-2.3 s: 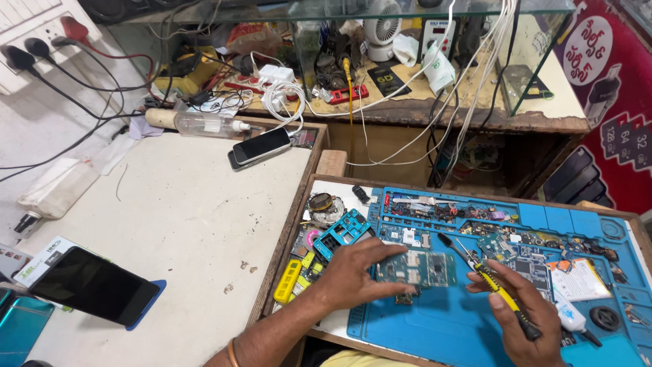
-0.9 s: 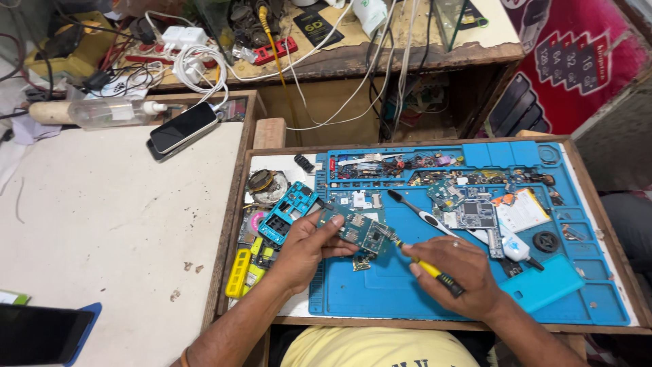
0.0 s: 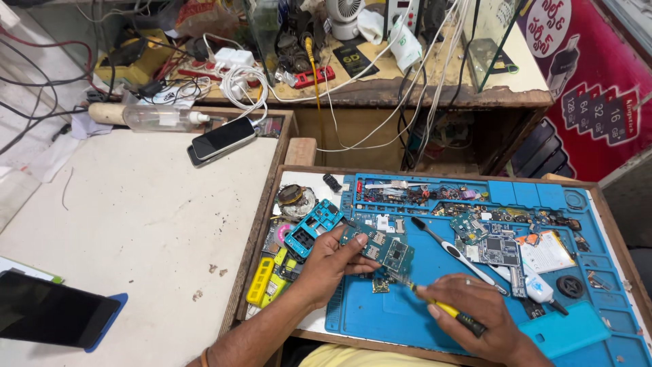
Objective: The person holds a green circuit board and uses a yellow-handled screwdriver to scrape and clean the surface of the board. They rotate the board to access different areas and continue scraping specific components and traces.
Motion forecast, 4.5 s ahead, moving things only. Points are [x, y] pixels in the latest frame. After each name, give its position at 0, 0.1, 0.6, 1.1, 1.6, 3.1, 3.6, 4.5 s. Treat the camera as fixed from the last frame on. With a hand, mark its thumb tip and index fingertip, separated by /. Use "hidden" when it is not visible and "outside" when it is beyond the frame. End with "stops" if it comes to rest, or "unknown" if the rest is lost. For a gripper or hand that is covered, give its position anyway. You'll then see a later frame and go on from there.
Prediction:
yellow-handled screwdriver: [442, 305] [441, 307] [451, 289] [459, 279] [451, 292] [438, 296] [430, 295] [446, 283]
left hand: [363, 236]/[371, 235] [363, 235]/[372, 231] [365, 239]/[372, 228] [367, 241]/[373, 231] [355, 230]/[360, 224] [365, 241]/[370, 233] [363, 240]/[368, 229] [384, 262]/[374, 231]
right hand: [434, 310]/[422, 289] [432, 311]/[423, 291] [445, 295]/[433, 275] [454, 281]/[444, 265] [442, 294]/[432, 273] [428, 295]/[424, 277] [420, 296]/[415, 277] [437, 281]/[434, 266]

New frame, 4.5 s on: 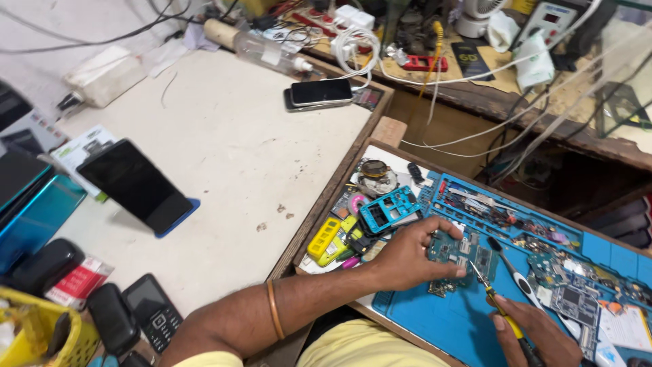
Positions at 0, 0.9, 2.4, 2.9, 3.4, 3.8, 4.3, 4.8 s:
green circuit board: [464, 253] [463, 254] [456, 257] [461, 279] [466, 288] [466, 293] [464, 303] [463, 311]
yellow-handled screwdriver: [508, 320] [508, 325] [549, 347] [523, 338] [517, 344] [532, 345] [518, 347] [511, 349]
left hand: [458, 275]/[455, 241] [467, 274]/[466, 239] [449, 274]/[451, 233] [455, 293]/[463, 259] [451, 301]/[466, 265] [453, 309]/[469, 273] [450, 323]/[468, 289] [452, 330]/[467, 298]
right hand: [498, 314]/[501, 299] [496, 320]/[504, 302] [538, 329]/[537, 319] [506, 334]/[505, 320] [501, 341]/[500, 327] [515, 337]/[514, 321] [498, 339]/[499, 327] [492, 339]/[496, 329]

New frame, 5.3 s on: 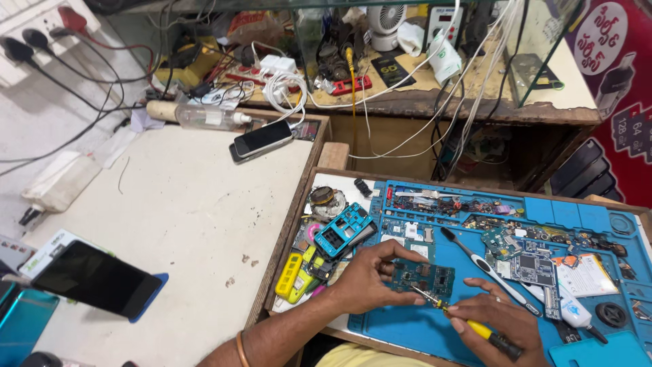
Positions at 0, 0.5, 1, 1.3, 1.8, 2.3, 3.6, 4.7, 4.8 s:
green circuit board: [421, 277] [419, 274] [431, 288] stops
yellow-handled screwdriver: [474, 326] [501, 305] [482, 301] [480, 297] [487, 298] stops
right hand: [459, 324]/[454, 315] [485, 302]/[482, 293] [451, 333]/[461, 281] [451, 331]/[459, 281] [456, 327]/[465, 283] [457, 330]/[469, 281] [456, 329]/[470, 281] stops

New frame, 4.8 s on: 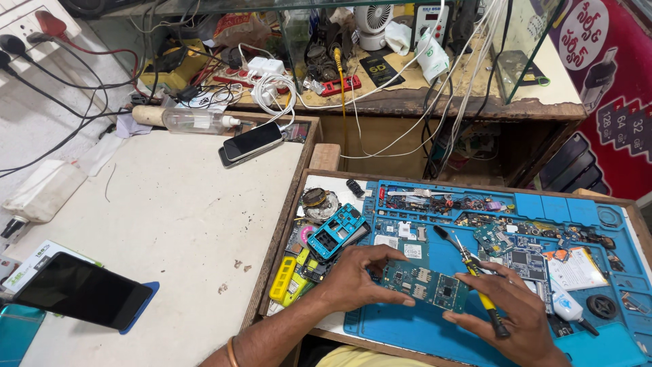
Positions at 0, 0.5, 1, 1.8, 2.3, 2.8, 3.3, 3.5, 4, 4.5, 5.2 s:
green circuit board: [425, 284] [424, 285] [423, 280] [417, 280] [407, 256] [414, 269] [403, 257] [410, 265] [396, 243] [406, 256] [409, 272]
yellow-handled screwdriver: [483, 296] [482, 297] [482, 296] [481, 290] [469, 309] [463, 314] [482, 308] [474, 308] [492, 312] [513, 311] [512, 296]
left hand: [408, 305]/[406, 269] [405, 312]/[400, 262] [410, 312]/[412, 254] [416, 308]/[412, 262] [408, 282]/[398, 241] [415, 294]/[404, 254] [405, 281]/[394, 243] [409, 293]/[402, 250] [398, 268]/[388, 227] [404, 283]/[400, 241] [403, 297]/[408, 256]
right hand: [451, 320]/[460, 278] [451, 321]/[459, 277] [449, 320]/[461, 277] [450, 314]/[464, 264] [456, 313]/[451, 278] [451, 313]/[447, 284] [472, 304]/[466, 277] [464, 305]/[456, 276] [485, 309]/[485, 280] [504, 305]/[498, 283] [511, 293]/[490, 281]

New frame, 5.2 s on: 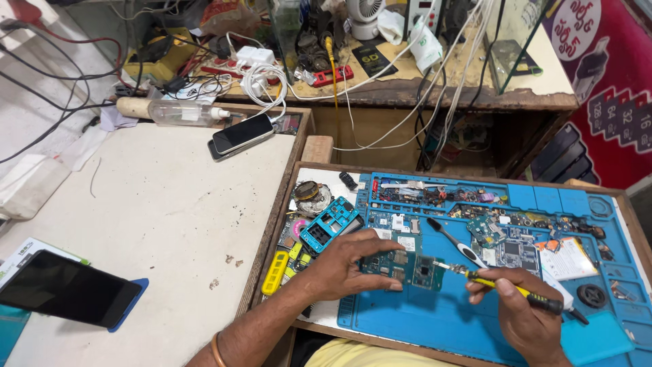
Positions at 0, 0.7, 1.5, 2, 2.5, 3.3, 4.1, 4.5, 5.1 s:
green circuit board: [402, 266] [399, 260] [399, 255] [387, 233] [404, 262] [393, 250] [403, 262] [401, 257] [389, 238]
yellow-handled screwdriver: [506, 287] [503, 293] [489, 295] [476, 304] [457, 306] [474, 302] [488, 294] [481, 296] [481, 302]
left hand: [397, 292]/[402, 250] [396, 286]/[393, 246] [399, 282]/[391, 238] [389, 258]/[376, 220] [406, 286]/[391, 245] [399, 272]/[384, 238] [399, 286]/[398, 243] [398, 282]/[395, 240] [390, 263]/[379, 222]
right hand: [505, 285]/[484, 273] [494, 288]/[479, 271] [478, 295]/[468, 272] [466, 303]/[454, 284] [444, 306]/[440, 280] [459, 297]/[454, 275] [474, 295]/[469, 270] [468, 297]/[464, 274] [467, 297]/[467, 275]

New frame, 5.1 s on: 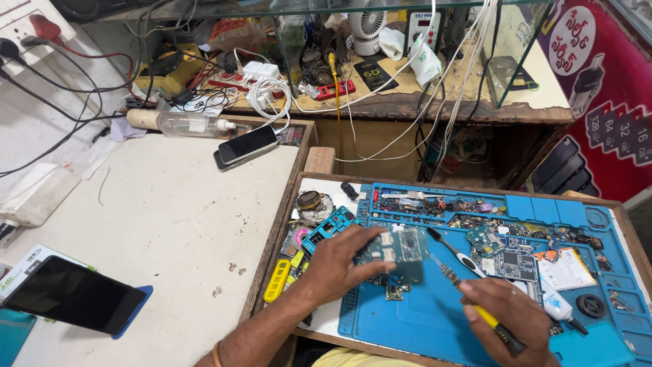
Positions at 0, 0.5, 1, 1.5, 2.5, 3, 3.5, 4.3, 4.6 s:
green circuit board: [391, 247] [390, 246] [413, 282] [414, 292] [419, 283] [422, 282] [422, 284] stops
yellow-handled screwdriver: [482, 312] [465, 316] [482, 293] [470, 293] [475, 293] [481, 300] stops
left hand: [392, 271]/[382, 231] [394, 268]/[379, 230] [404, 308]/[405, 266] [401, 318]/[404, 276] [396, 303]/[398, 261] [395, 301]/[401, 258] [398, 300]/[405, 259] [394, 307]/[397, 261] [399, 307]/[394, 265]
right hand: [468, 306]/[468, 284] [452, 311]/[444, 292] [462, 301]/[462, 272] [447, 325]/[447, 276] [447, 320]/[450, 275] [448, 321]/[459, 274] [448, 326]/[464, 277] [447, 322]/[458, 278] [450, 326]/[456, 285]

